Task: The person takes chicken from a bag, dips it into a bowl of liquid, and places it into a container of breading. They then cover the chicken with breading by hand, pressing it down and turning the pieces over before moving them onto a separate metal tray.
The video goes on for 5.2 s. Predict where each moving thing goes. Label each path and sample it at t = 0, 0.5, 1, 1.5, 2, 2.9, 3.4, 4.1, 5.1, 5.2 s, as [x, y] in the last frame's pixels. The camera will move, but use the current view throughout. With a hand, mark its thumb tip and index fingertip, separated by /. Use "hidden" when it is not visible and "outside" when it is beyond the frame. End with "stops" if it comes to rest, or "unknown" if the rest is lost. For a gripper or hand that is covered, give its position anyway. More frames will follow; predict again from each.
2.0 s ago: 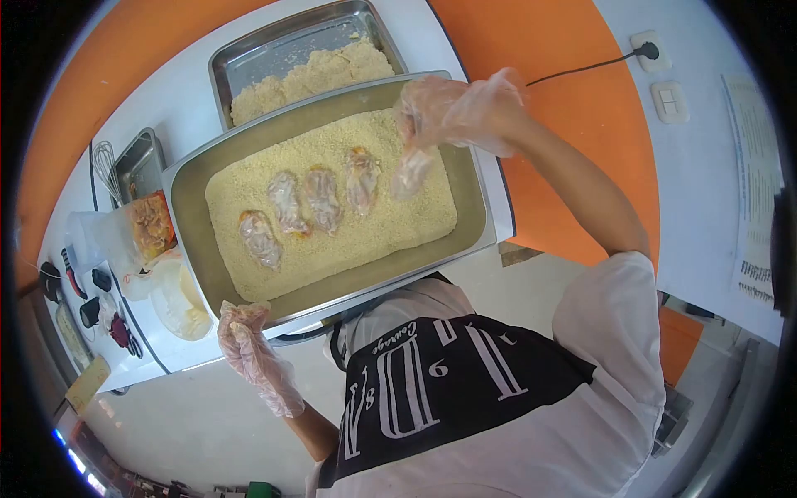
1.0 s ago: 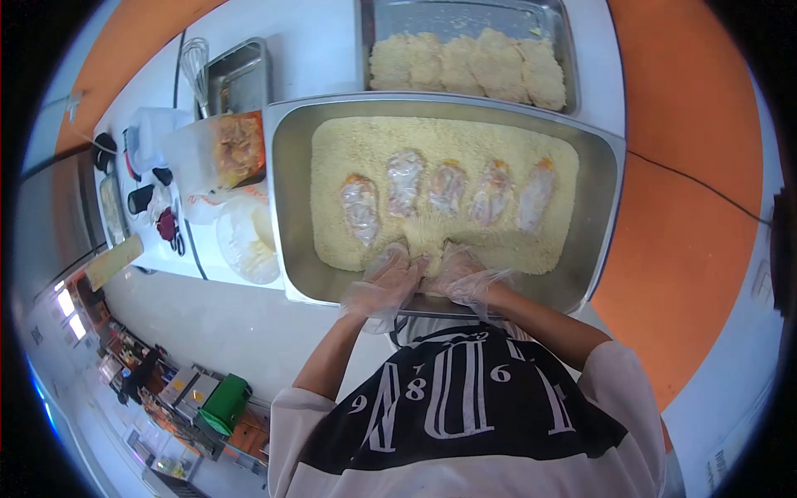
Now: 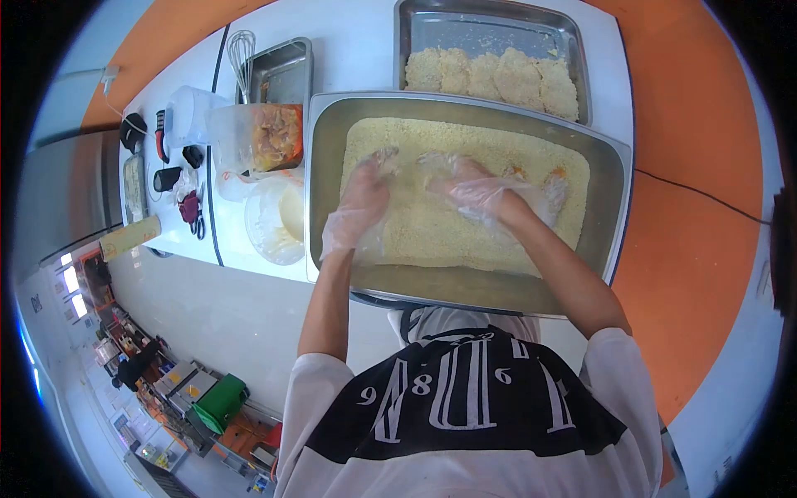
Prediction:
left hand: [393, 171]/[395, 155] [347, 242]/[352, 231] [391, 234]/[398, 240] [376, 222]/[366, 201] [369, 236]/[369, 236] [423, 239]/[437, 241] [479, 261]/[469, 262] [503, 255]/[505, 260] [518, 252]/[511, 257] [527, 254]/[525, 261]
right hand: [421, 186]/[429, 172] [432, 272]/[449, 253] [389, 249]/[388, 251] [482, 205]/[490, 183] [475, 274]/[490, 254] [478, 247]/[492, 230] [474, 253]/[482, 246] [498, 274]/[510, 263] [532, 258]/[546, 242] [526, 268]/[537, 255]

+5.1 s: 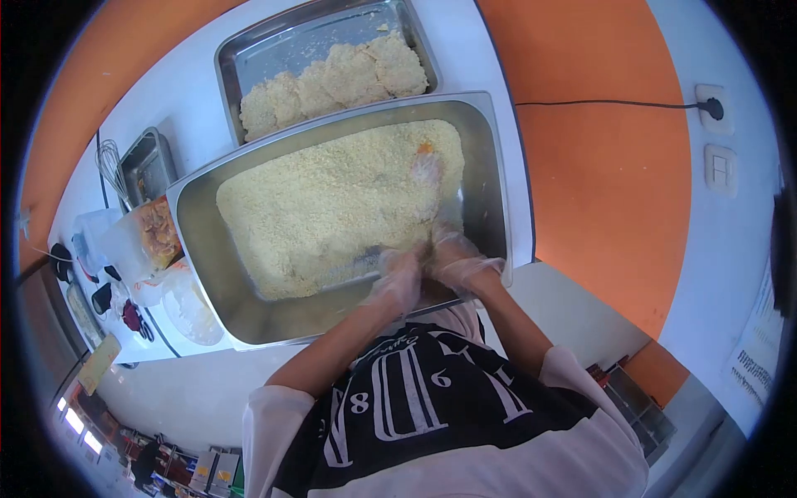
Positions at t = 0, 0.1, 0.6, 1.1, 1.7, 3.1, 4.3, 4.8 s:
left hand: [416, 243]/[415, 249] [426, 241]/[432, 246] [385, 246]/[385, 249] [409, 240]/[416, 242] [300, 228]/[282, 198] [242, 184]/[243, 186] [186, 257]/[175, 222] [210, 250]/[196, 222]
right hand: [426, 248]/[438, 224] [427, 258]/[436, 238] [446, 197]/[455, 177] [426, 253]/[430, 240] [412, 265]/[424, 244] [324, 156]/[329, 146] [226, 254]/[234, 227] [230, 268]/[224, 225]

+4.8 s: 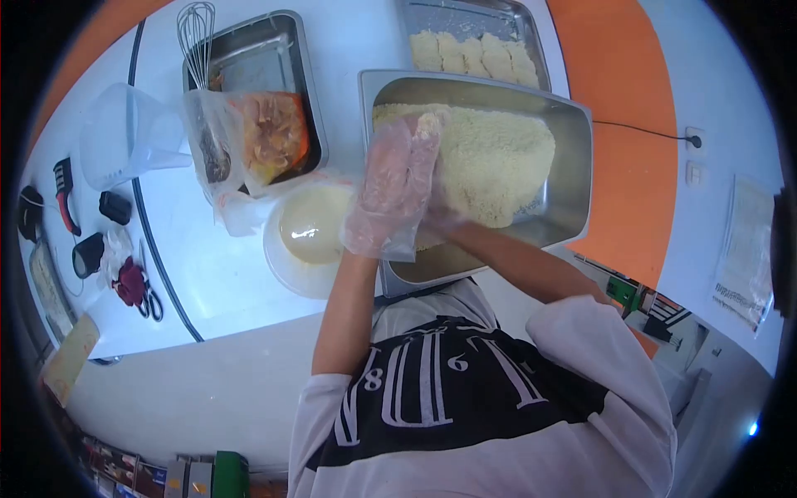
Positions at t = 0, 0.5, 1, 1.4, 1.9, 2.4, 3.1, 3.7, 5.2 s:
battered chicken piece: hidden hidden hidden hidden hidden [390, 197] [400, 149] hidden hidden
left hand: [409, 158]/[409, 120] [402, 172]/[398, 135] [401, 189]/[380, 152] [399, 175]/[387, 136] [393, 169]/[382, 135] [386, 119]/[368, 107] [426, 247]/[413, 233] [413, 229]/[409, 217] [429, 221]/[434, 194]
right hand: [376, 196]/[383, 145] [365, 188]/[376, 141] [379, 208]/[379, 166] [365, 170]/[377, 134] [375, 203]/[372, 163] [412, 212]/[383, 187] [428, 247]/[421, 236] [432, 139]/[430, 109] [393, 143]/[397, 116]

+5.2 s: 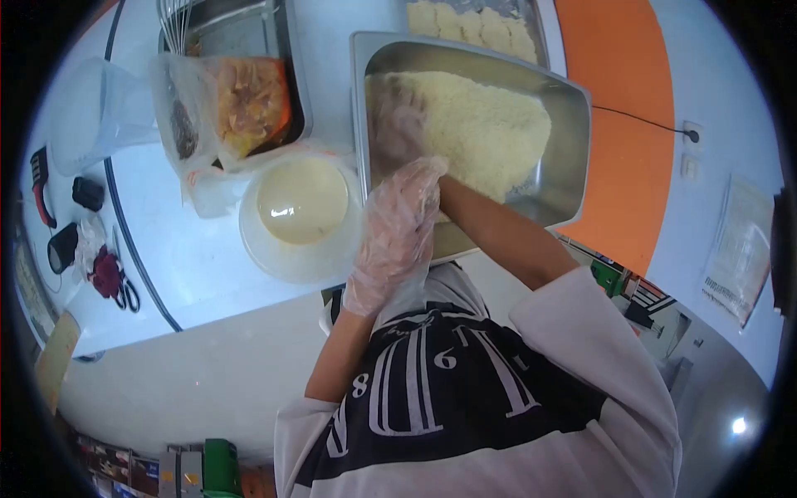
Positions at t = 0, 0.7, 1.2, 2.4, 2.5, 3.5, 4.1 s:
left hand: [424, 197]/[432, 167] [429, 190]/[428, 154] [431, 191]/[426, 157] [428, 210]/[426, 172] [429, 210]/[426, 173] [453, 98]/[435, 82] [473, 206]/[457, 181]
right hand: [381, 115]/[387, 87] [366, 131]/[377, 99] [457, 127]/[462, 100] [414, 149]/[433, 101] [414, 160]/[435, 110] [460, 76]/[453, 85] [491, 180]/[492, 173]

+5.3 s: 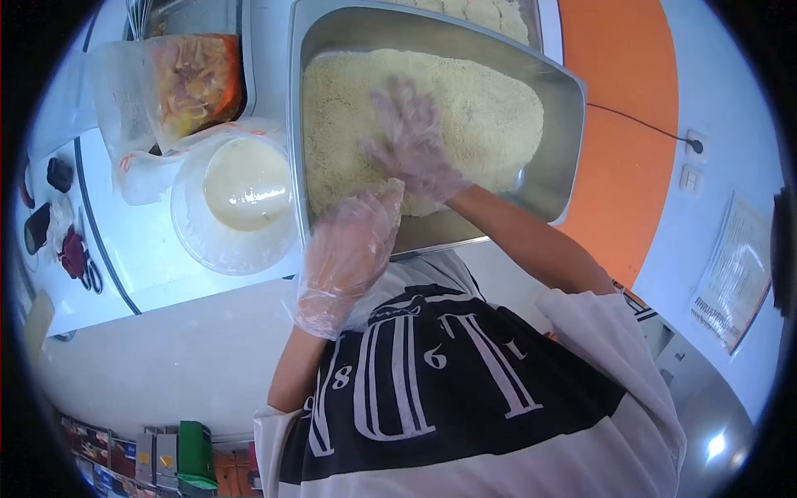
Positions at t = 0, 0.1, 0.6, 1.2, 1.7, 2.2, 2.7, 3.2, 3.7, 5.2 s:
left hand: [390, 219]/[394, 182] [390, 214]/[391, 177] [392, 215]/[386, 189] [389, 224]/[384, 198] [381, 206]/[380, 184] [388, 73]/[365, 55] [373, 30]/[372, 15] [375, 86]/[379, 64] [385, 193]/[381, 158] [428, 176]/[416, 145]
right hand: [361, 137]/[382, 80] [361, 153]/[372, 97] [345, 106]/[334, 65] [364, 153]/[364, 96] [366, 144]/[368, 94] [427, 67]/[417, 57] [362, 80]/[371, 60] [369, 154]/[373, 98] [371, 103]/[383, 64] [465, 187]/[452, 153]

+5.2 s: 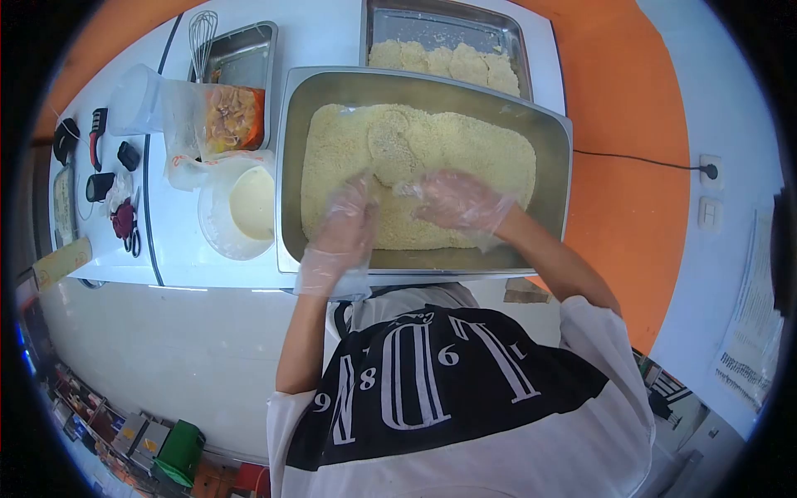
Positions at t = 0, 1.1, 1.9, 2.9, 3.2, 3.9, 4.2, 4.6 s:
left hand: [373, 202]/[368, 177] [367, 220]/[365, 201] [354, 202]/[352, 159] [356, 263]/[358, 234] [353, 265]/[358, 238] [353, 264]/[357, 237] [353, 269]/[355, 240] [356, 270]/[349, 242]
right hand: [415, 217]/[408, 188] [417, 207]/[427, 197] [394, 142]/[406, 112] [348, 184]/[364, 144] [348, 149]/[360, 113] [339, 182]/[351, 137] [349, 203]/[353, 156] [385, 139]/[387, 117]

